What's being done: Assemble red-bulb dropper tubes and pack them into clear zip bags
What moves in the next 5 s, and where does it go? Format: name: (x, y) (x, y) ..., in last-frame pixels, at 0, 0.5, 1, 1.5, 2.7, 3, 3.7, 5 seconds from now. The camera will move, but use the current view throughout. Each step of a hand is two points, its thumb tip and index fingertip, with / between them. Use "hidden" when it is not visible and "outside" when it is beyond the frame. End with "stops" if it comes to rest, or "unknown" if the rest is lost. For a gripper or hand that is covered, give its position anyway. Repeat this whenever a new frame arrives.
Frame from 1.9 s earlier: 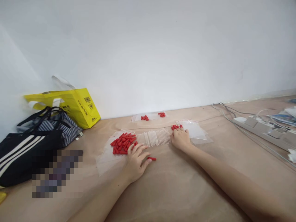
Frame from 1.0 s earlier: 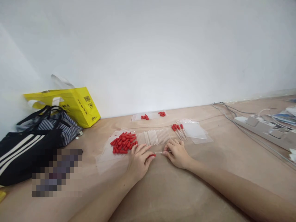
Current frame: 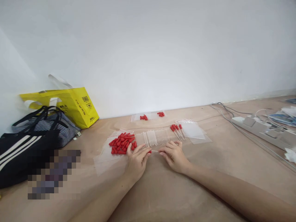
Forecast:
red rubber bulb: (149, 152) (149, 154) (150, 158) (150, 158) (147, 154) (158, 130) (171, 129) (172, 128)
clear glass dropper tube: (157, 151) (157, 154) (158, 156) (157, 157) (155, 153) (166, 134) (175, 134) hidden
left hand: (149, 153)/(153, 150) (149, 155)/(152, 155) (151, 157)/(154, 158) (151, 157)/(153, 160) (149, 155)/(149, 157) (142, 150)/(141, 141) (131, 148)/(129, 146) (136, 149)/(138, 149)
right hand: (162, 153)/(159, 154) (161, 155)/(157, 155) (164, 154)/(159, 156) (159, 157)/(158, 159) (159, 153)/(157, 155) (171, 137)/(169, 139) (178, 133)/(179, 134) (165, 140)/(166, 141)

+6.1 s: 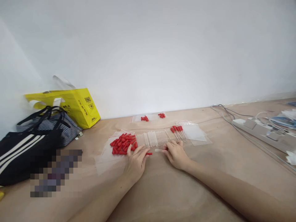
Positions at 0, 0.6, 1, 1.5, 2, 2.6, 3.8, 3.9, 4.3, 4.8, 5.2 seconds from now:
red rubber bulb: (149, 154) (149, 155) (150, 159) (151, 162) (148, 159) (151, 158) (172, 129) stops
clear glass dropper tube: (160, 150) (156, 156) (157, 159) (157, 161) (157, 159) (158, 158) hidden hidden hidden (177, 136) (177, 136)
red rubber bulb: hidden hidden hidden hidden hidden hidden hidden hidden hidden (130, 147) (147, 159)
clear glass dropper tube: hidden hidden hidden hidden hidden hidden hidden hidden (167, 143) (161, 156) (161, 155)
left hand: (147, 155)/(151, 151) (149, 155)/(152, 156) (151, 159)/(153, 161) (153, 160)/(154, 164) (151, 159)/(151, 160) (150, 157)/(154, 155) (137, 147)/(134, 147) (137, 146)/(134, 147) (135, 146)/(134, 148) (134, 145)/(132, 145) (144, 161)/(147, 158)
right hand: (164, 150)/(165, 152) (161, 157)/(157, 157) (163, 159)/(160, 160) (159, 161)/(158, 164) (161, 159)/(160, 160) (162, 158)/(163, 161) (169, 135)/(172, 137) (169, 135)/(171, 136) (169, 144)/(169, 145) (162, 159)/(164, 154) (164, 154)/(166, 155)

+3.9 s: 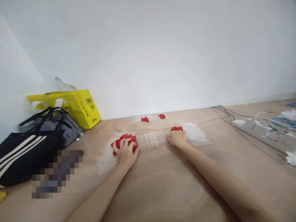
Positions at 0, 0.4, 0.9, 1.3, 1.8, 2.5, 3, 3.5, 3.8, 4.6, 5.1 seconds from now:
red rubber bulb: hidden hidden (132, 147) (149, 159) (150, 156) (152, 157) (155, 161) (154, 158) (154, 160) (153, 152) (172, 130)
clear glass dropper tube: hidden (167, 143) (162, 156) (162, 155) (159, 153) (158, 158) (159, 162) (159, 159) (159, 160) (161, 153) hidden
left hand: (138, 146)/(135, 147) (136, 146)/(135, 148) (135, 145)/(133, 146) (145, 161)/(148, 158) (150, 157)/(152, 157) (152, 158)/(155, 160) (155, 161)/(158, 164) (154, 159)/(158, 157) (155, 159)/(156, 161) (151, 155)/(153, 151) (144, 153)/(145, 147)
right hand: (170, 135)/(172, 137) (169, 144)/(170, 146) (163, 159)/(165, 155) (165, 154)/(166, 156) (165, 155)/(160, 155) (164, 159)/(159, 160) (165, 163)/(159, 165) (163, 162)/(161, 161) (164, 160)/(162, 162) (165, 155)/(163, 156) (176, 137)/(175, 135)

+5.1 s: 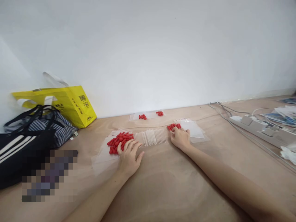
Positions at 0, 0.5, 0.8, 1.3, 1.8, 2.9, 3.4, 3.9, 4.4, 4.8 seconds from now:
red rubber bulb: hidden hidden hidden (151, 158) (151, 159) (150, 158) (152, 163) (150, 162) (150, 161) (157, 137)
clear glass dropper tube: hidden hidden hidden (163, 132) (158, 154) (158, 159) (158, 163) (158, 160) (157, 160) (164, 141)
left hand: (141, 151)/(142, 145) (135, 148)/(132, 145) (132, 147)/(130, 149) (149, 159)/(148, 160) (153, 161)/(156, 155) (151, 159)/(154, 159) (154, 162)/(156, 164) (154, 161)/(154, 163) (153, 161)/(155, 163) (145, 153)/(144, 143)
right hand: (174, 134)/(173, 133) (166, 134)/(168, 136) (165, 133)/(167, 135) (165, 133)/(167, 134) (165, 155)/(159, 155) (165, 161)/(158, 160) (165, 163)/(158, 164) (163, 160)/(162, 161) (160, 160)/(160, 162) (168, 144)/(164, 143)

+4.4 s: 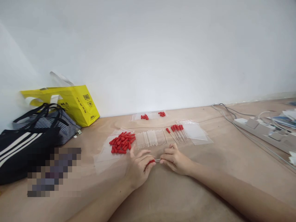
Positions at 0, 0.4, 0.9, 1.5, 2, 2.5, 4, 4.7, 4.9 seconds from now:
red rubber bulb: (152, 162) (159, 137) (171, 129) hidden hidden hidden (170, 129) stops
clear glass dropper tube: (159, 160) (166, 141) (175, 134) hidden hidden hidden hidden hidden hidden
left hand: (155, 162)/(156, 164) (147, 153)/(146, 143) (133, 146)/(130, 142) (133, 144)/(131, 146) (151, 162)/(152, 156) (150, 159)/(151, 159) (151, 158)/(155, 160) (153, 159)/(155, 161) (154, 160)/(154, 157)
right hand: (162, 160)/(161, 163) (170, 145)/(166, 143) (174, 133)/(176, 134) (166, 135)/(168, 138) (166, 134)/(168, 136) (169, 133)/(172, 133) (164, 162)/(159, 161) (161, 159)/(157, 158) (165, 155)/(161, 156)

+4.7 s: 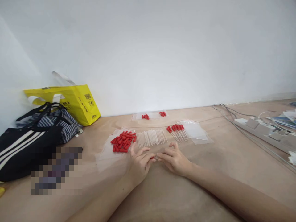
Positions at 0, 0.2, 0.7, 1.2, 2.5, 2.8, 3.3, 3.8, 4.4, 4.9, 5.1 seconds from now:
red rubber bulb: (153, 158) (153, 157) (153, 159) (153, 160) (168, 129) stops
clear glass dropper tube: (158, 157) (160, 156) (160, 159) (159, 159) hidden hidden hidden hidden (174, 137) stops
clear glass dropper tube: hidden hidden hidden hidden hidden hidden hidden (162, 139) (157, 155) (158, 158) (158, 159)
left hand: (154, 158)/(156, 160) (155, 159)/(154, 156) (155, 159)/(156, 163) (154, 159)/(153, 163) (129, 145)/(127, 147) (128, 143)/(127, 146) (152, 161)/(152, 159) (149, 155)/(151, 156) (151, 154)/(152, 156) (153, 159)/(154, 161) (154, 160)/(155, 162)
right hand: (162, 158)/(157, 158) (166, 155)/(162, 155) (165, 158)/(163, 160) (163, 158)/(161, 159) (165, 134)/(168, 137) (166, 134)/(168, 136) (167, 133)/(170, 133) (165, 140)/(164, 142) (163, 157)/(158, 157) (167, 158)/(160, 160) (165, 159)/(161, 160)

